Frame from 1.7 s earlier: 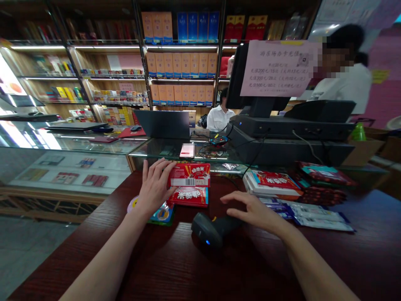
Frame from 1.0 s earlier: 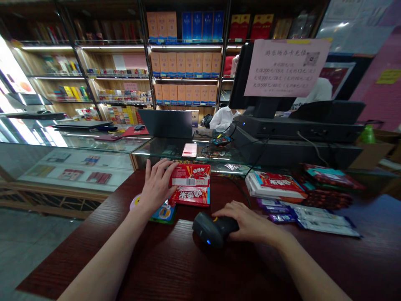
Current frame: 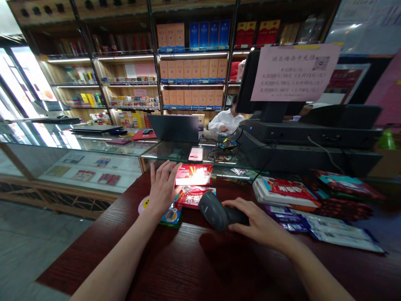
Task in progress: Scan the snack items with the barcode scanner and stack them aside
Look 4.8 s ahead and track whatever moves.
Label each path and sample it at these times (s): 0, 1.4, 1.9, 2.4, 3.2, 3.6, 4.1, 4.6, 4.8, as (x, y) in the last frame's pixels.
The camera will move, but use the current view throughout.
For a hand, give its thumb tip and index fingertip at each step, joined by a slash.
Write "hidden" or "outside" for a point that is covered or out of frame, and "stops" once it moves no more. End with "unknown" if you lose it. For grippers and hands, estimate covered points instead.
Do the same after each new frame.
black barcode scanner: (221, 214) (219, 236) stops
red snack packet: (194, 174) (197, 176) (207, 184) (208, 183) (199, 184) (198, 190) (199, 195) stops
left hand: (178, 182)/(180, 165) (180, 184)/(184, 166) (188, 188)/(194, 171) (188, 188)/(194, 167) (179, 173)/(177, 172) (178, 177)/(176, 173) (178, 179)/(176, 179) stops
right hand: (229, 227)/(221, 207) (232, 220)/(223, 206) (230, 198)/(226, 181) (228, 199)/(226, 180) (224, 199)/(219, 186) (223, 201)/(222, 183) (221, 204)/(220, 185) stops

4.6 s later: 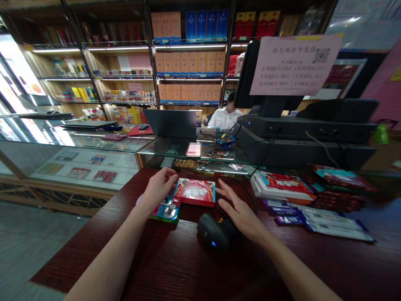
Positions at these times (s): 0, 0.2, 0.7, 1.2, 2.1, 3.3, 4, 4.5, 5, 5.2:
red snack packet: (284, 182) (284, 182) (284, 182) (284, 182) (284, 182) (277, 181) (274, 182) (269, 181) (257, 179) (254, 178)
left hand: (176, 176)/(175, 176) (177, 176)/(176, 176) (177, 176)/(176, 176) (183, 178)/(182, 171) (213, 178)/(216, 172) (269, 199)/(272, 182) (264, 194)/(259, 181) (258, 193)/(259, 174) (239, 184)/(245, 172) (236, 182)/(241, 172)
right hand: (220, 199)/(219, 180) (220, 199)/(219, 180) (219, 199)/(219, 180) (222, 199)/(221, 179) (262, 182)/(260, 173) (286, 183)/(286, 178) (289, 184)/(290, 178) (285, 183)/(288, 178) (279, 191)/(275, 176) (275, 188)/(272, 175)

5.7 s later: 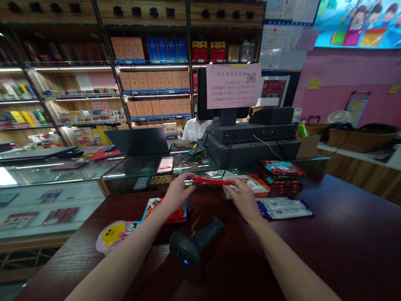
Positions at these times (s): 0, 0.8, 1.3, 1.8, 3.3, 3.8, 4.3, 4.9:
black barcode scanner: (195, 242) (195, 242) (195, 242) (195, 242) (192, 243) (192, 215) (189, 217) (191, 233)
red snack packet: (209, 181) (188, 189) (181, 195) (179, 198) (157, 187) stops
left hand: (193, 187)/(195, 176) (170, 196)/(167, 173) (165, 200)/(165, 178) (163, 201)/(166, 180) (144, 197)/(144, 177) stops
right hand: (226, 185)/(225, 183) (210, 189)/(209, 185) (203, 194)/(203, 188) (201, 195)/(200, 191) (208, 246)/(190, 237) (202, 226)/(191, 206) (198, 228)/(188, 211) (202, 243)/(188, 220)

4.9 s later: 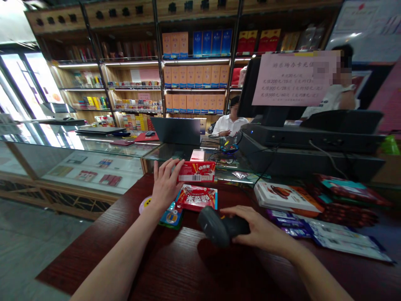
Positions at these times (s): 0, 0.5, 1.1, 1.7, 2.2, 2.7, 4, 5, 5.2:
black barcode scanner: (221, 227) (221, 237) stops
red snack packet: (196, 171) (196, 172) (199, 172) (216, 182) (216, 180) (214, 180) (185, 226) (191, 212) (200, 201)
left hand: (181, 180)/(183, 161) (182, 180)/(184, 161) (183, 180)/(186, 161) (194, 186)/(201, 169) (195, 186)/(200, 168) (189, 173)/(185, 161) (189, 187)/(182, 193) (201, 204)/(198, 188) (205, 213)/(203, 185)
right hand: (234, 240)/(220, 213) (237, 253)/(221, 230) (235, 238)/(224, 215) (237, 201)/(232, 183) (235, 201)/(232, 182) (235, 196)/(233, 178) (216, 211)/(208, 203) (213, 208)/(208, 200) (216, 206)/(213, 198)

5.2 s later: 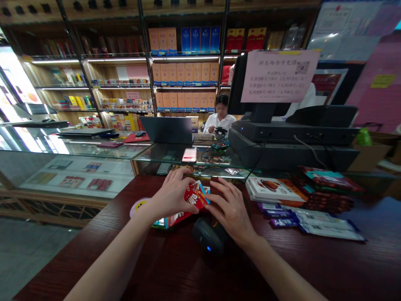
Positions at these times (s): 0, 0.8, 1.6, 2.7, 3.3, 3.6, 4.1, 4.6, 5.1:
red snack packet: (191, 201) (202, 196) (202, 196) (197, 194) stops
white and orange snack box: (276, 189) (276, 189) (276, 189) (272, 186) (272, 186) (272, 186) (261, 187) (252, 184) (239, 178)
left hand: (197, 212)/(195, 183) (198, 208)/(207, 187) (197, 206)/(206, 186) (242, 203)/(247, 188) (260, 208)/(267, 188) (249, 205)/(255, 185) (243, 197)/(242, 175) (233, 194)/(233, 168) (220, 181)/(219, 161)
right hand: (208, 204)/(205, 196) (227, 194)/(223, 189) (229, 193)/(225, 189) (267, 182)/(263, 179) (281, 180)/(275, 178) (282, 180)/(277, 179) (274, 186)/(278, 183) (275, 186)/(270, 181) (248, 187)/(252, 176)

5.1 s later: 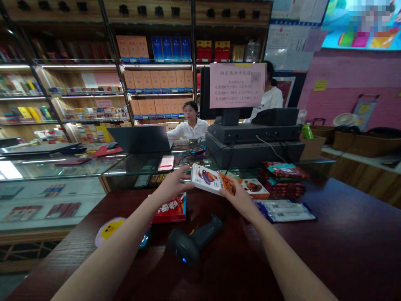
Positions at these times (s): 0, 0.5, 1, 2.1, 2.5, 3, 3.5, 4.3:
black barcode scanner: (194, 239) (194, 239) (194, 239) (194, 239) (194, 239) (192, 242) (192, 240) (191, 211)
white and orange snack box: (213, 181) (195, 185) (191, 186) (189, 198) (182, 188) (155, 178) stops
left hand: (193, 187)/(192, 168) (180, 193)/(176, 175) (180, 199)/(176, 176) (174, 194)/(175, 183) (170, 194)/(170, 185) (147, 185)/(150, 178) (146, 186)/(151, 179) (149, 187)/(153, 181)
right hand: (221, 189)/(225, 177) (208, 199)/(212, 182) (206, 201)/(210, 182) (208, 200)/(203, 185) (208, 196)/(210, 176) (205, 250)/(192, 229) (203, 250)/(189, 234) (194, 225)/(189, 208)

